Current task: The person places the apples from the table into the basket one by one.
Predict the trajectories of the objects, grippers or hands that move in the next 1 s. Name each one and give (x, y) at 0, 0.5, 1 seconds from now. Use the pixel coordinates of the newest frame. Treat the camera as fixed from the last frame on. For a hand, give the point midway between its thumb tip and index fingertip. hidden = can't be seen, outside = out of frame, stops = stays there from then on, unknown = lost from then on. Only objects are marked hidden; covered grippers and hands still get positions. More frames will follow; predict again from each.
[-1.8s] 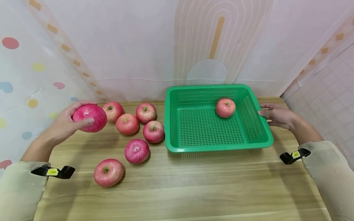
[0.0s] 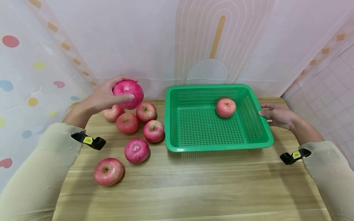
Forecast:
dark pink apple: (128, 95) (135, 91) (146, 88)
left hand: (128, 90) (135, 85) (145, 83)

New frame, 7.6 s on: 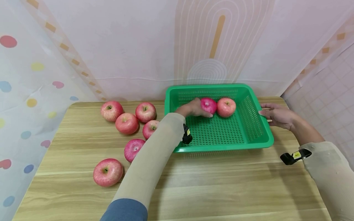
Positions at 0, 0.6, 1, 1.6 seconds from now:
left hand: (198, 108) (199, 110) (199, 108) (196, 101)

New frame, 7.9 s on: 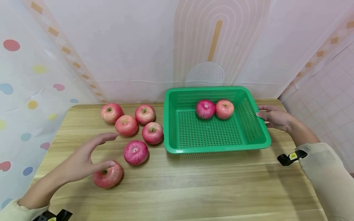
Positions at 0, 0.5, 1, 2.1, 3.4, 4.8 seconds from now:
left hand: (110, 149) (103, 156) (101, 161) (109, 165) stops

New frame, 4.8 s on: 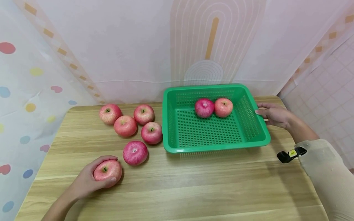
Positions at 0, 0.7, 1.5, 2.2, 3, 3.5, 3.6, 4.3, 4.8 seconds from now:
large light red apple: (108, 173) (106, 173) (101, 169) (99, 163) (99, 153) (102, 145) (103, 144) (111, 134) (117, 127)
left hand: (110, 167) (108, 166) (103, 162) (101, 158) (103, 148) (106, 141) (106, 140) (113, 131) (119, 125)

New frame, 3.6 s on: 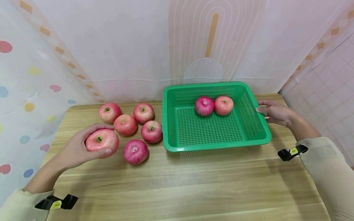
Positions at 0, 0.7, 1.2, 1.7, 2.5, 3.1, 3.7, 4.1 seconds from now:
large light red apple: (102, 143) (110, 133) (116, 126) (123, 119) (132, 109) (139, 102) (145, 95) (151, 92)
left hand: (106, 139) (113, 130) (119, 124) (125, 116) (134, 105) (141, 97) (147, 89) (151, 86)

